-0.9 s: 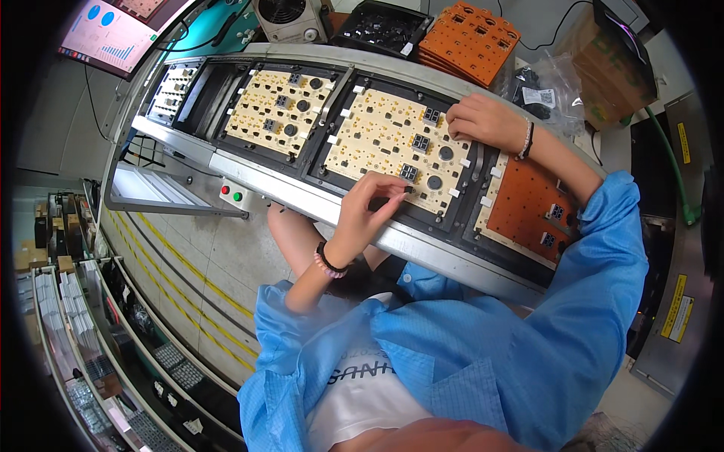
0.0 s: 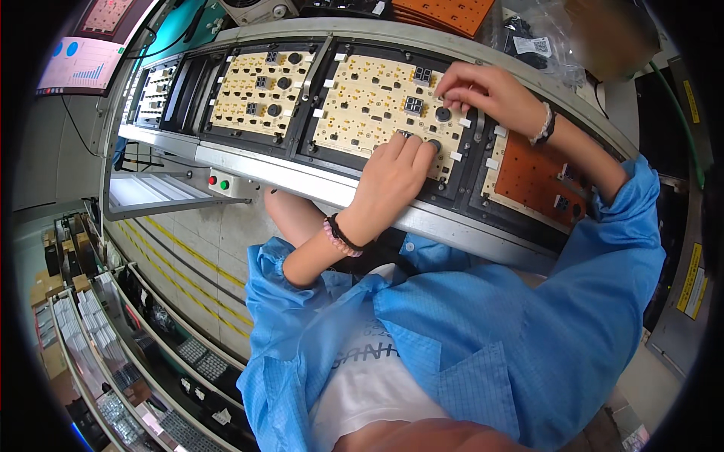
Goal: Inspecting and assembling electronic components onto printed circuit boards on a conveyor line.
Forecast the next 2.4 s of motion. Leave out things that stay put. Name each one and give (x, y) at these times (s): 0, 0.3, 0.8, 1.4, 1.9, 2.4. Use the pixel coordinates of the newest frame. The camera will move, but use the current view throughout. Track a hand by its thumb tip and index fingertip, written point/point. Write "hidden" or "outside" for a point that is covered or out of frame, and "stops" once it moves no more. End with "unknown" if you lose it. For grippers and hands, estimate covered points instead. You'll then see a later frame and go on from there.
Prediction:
left hand: (423, 168)/(425, 155) (420, 174)/(419, 156) (412, 173)/(416, 155) (396, 166)/(403, 148) (359, 81)/(350, 53) (369, 91)/(349, 56)
right hand: (452, 90)/(439, 87) (456, 127)/(449, 119) (454, 125)/(447, 118) (458, 123)/(450, 108) (488, 108)/(472, 85) (486, 111)/(471, 92)

